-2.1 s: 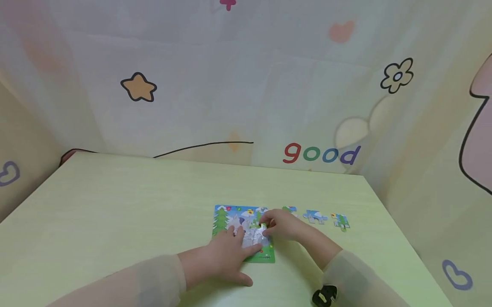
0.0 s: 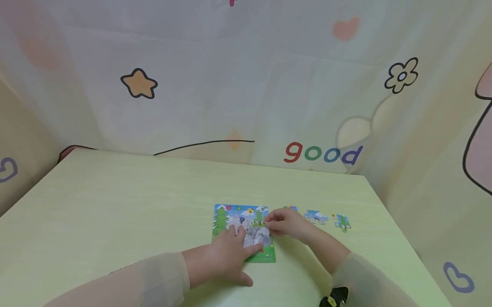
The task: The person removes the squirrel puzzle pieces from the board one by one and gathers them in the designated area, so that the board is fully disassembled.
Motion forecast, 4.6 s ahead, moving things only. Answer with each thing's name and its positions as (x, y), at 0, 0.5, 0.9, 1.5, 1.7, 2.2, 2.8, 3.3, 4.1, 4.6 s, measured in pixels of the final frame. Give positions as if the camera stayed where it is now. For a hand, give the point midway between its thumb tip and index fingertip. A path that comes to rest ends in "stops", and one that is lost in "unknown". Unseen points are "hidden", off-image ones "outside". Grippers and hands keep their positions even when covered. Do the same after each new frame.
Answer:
puzzle piece with squirrel tail tip and grass: (260, 230) (268, 229) (282, 230) (299, 236) (309, 238) (329, 239) (346, 241) (350, 245) stops
right hand: (266, 219) (274, 215) (285, 217) (301, 222) (310, 224) (329, 227) (346, 228) (348, 231) (348, 232) (340, 227)

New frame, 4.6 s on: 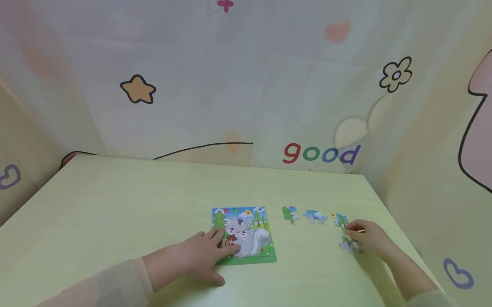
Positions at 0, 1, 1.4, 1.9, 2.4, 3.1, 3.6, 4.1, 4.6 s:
puzzle piece with squirrel face: (242, 230) (242, 230) (242, 230) (243, 230) (242, 230) (252, 228) (268, 227) (285, 230) (297, 232)
right hand: (340, 226) (254, 223) (248, 227) (247, 223) (248, 221) (259, 218) (274, 218) (288, 220) (300, 222)

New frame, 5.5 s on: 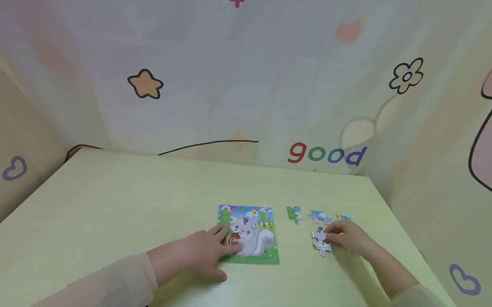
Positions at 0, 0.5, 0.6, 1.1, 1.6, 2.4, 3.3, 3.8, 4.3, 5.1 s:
puzzle piece with green tree and squirrel cheek: (231, 230) (231, 230) (231, 230) (231, 230) (231, 230) (231, 230) (230, 229) (231, 232) (231, 229) (248, 223)
right hand: (322, 231) (325, 230) (324, 230) (317, 225) (271, 223) (238, 225) (239, 219) (241, 225) (241, 218) (256, 213)

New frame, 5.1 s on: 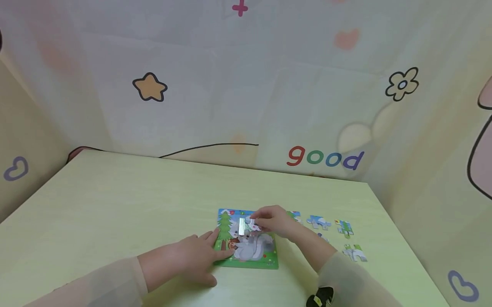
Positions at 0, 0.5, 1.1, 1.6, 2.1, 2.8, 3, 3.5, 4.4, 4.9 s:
puzzle piece with green tree and squirrel cheek: (248, 226) (273, 229) (291, 236) (297, 239) (300, 242) hidden hidden hidden hidden hidden
right hand: (255, 216) (278, 218) (293, 224) (299, 227) (301, 231) (274, 236) (267, 244) (264, 245) (264, 244) (264, 238)

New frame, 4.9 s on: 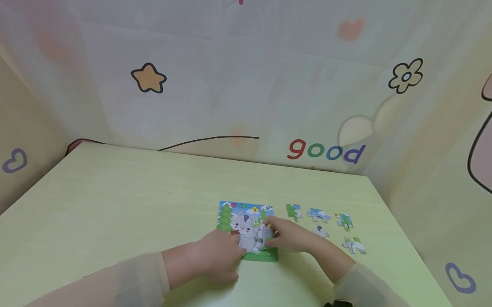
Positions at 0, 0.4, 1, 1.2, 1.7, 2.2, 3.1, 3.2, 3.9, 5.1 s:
corner puzzle piece with tail base and grass: (266, 240) (271, 239) (299, 240) (307, 242) (331, 245) (347, 255) (363, 268) (365, 269) (367, 274) (368, 275)
left hand: (242, 259) (243, 258) (243, 250) (242, 248) (239, 249) (239, 249) (234, 245) (234, 245) (225, 249) (223, 247)
right hand: (264, 231) (273, 228) (297, 229) (305, 231) (329, 236) (345, 244) (357, 255) (359, 256) (360, 259) (254, 237)

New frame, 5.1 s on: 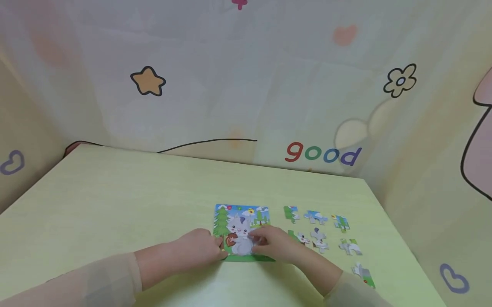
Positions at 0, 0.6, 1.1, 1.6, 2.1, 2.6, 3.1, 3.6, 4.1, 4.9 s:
puzzle piece with gray squirrel body: (242, 247) (242, 247) (243, 247) (242, 247) (245, 247) (257, 248) (282, 247) (300, 250) (306, 252) (320, 252)
left hand: (221, 248) (223, 249) (228, 266) (230, 270) (229, 272) unknown
right hand: (251, 238) (250, 239) (249, 239) (250, 238) (251, 235) (264, 236) (286, 236) (302, 239) (309, 241) (320, 241)

